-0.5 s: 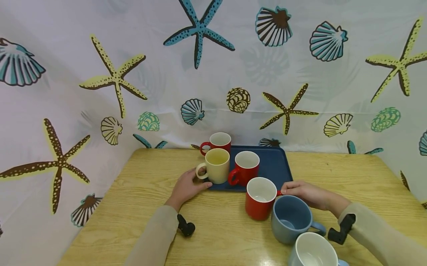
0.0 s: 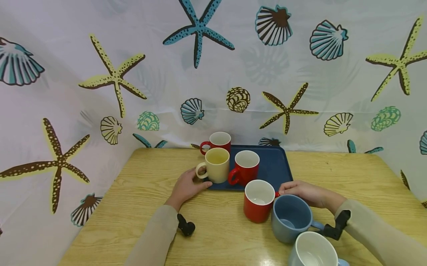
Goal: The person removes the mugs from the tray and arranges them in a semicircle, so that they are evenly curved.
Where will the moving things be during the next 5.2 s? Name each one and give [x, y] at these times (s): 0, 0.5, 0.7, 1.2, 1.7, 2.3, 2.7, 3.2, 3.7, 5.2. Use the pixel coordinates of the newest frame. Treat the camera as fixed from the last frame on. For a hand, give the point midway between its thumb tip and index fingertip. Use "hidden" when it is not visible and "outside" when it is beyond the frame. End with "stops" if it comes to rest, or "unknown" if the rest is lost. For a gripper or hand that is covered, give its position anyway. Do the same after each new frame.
right hand: [262, 189] [262, 191] [262, 190] [267, 187] [273, 177] [280, 171] [277, 176] [270, 179] stops

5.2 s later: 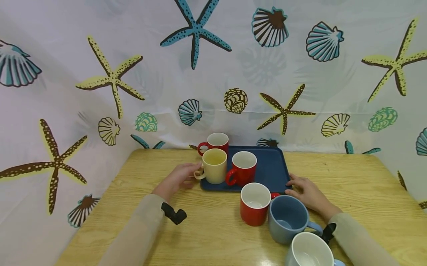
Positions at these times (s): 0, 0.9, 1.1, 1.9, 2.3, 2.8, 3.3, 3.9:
pale yellow mug: [215, 166] [215, 166] [215, 166] [216, 165] [213, 165] [212, 170] [212, 176] [215, 190]
left hand: [192, 162] [192, 164] [193, 164] [193, 161] [191, 163] [188, 168] [185, 174] [186, 187]

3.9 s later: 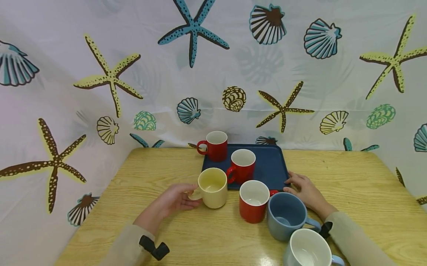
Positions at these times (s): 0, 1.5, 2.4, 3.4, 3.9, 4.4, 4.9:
pale yellow mug: [213, 188] [224, 200] stops
left hand: [185, 185] [193, 193] [194, 190] [201, 172] [207, 166] [214, 164] [219, 166]

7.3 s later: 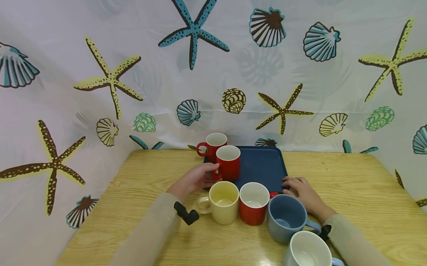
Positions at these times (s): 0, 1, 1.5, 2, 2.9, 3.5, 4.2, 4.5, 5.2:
red mug with white interior: [228, 163] [213, 164] [210, 168] [205, 171] [194, 181] [183, 190] [176, 207] [182, 219] [197, 225]
left hand: [206, 164] [192, 168] [187, 172] [182, 177] [170, 185] [159, 195] [149, 211] [151, 220] [167, 222]

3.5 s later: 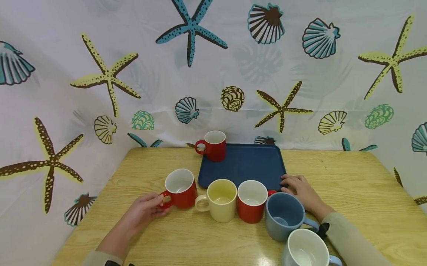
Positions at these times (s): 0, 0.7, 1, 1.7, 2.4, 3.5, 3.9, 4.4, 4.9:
red mug with white interior: [181, 188] [174, 205] [180, 217] [195, 223] [199, 220] stops
left hand: [157, 193] [147, 209] [149, 218] [165, 220] [169, 216] [171, 214] [168, 210] [166, 201] [168, 189]

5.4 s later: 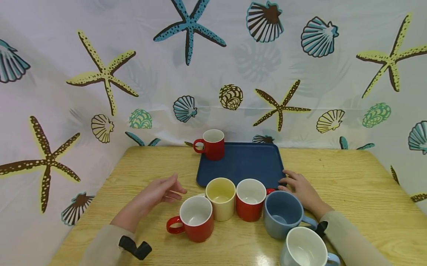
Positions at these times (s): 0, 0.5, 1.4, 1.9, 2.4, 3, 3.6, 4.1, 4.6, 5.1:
left hand: [174, 178] [182, 170] [186, 159] [185, 153] [188, 148] [185, 143] [187, 139] [190, 140] stops

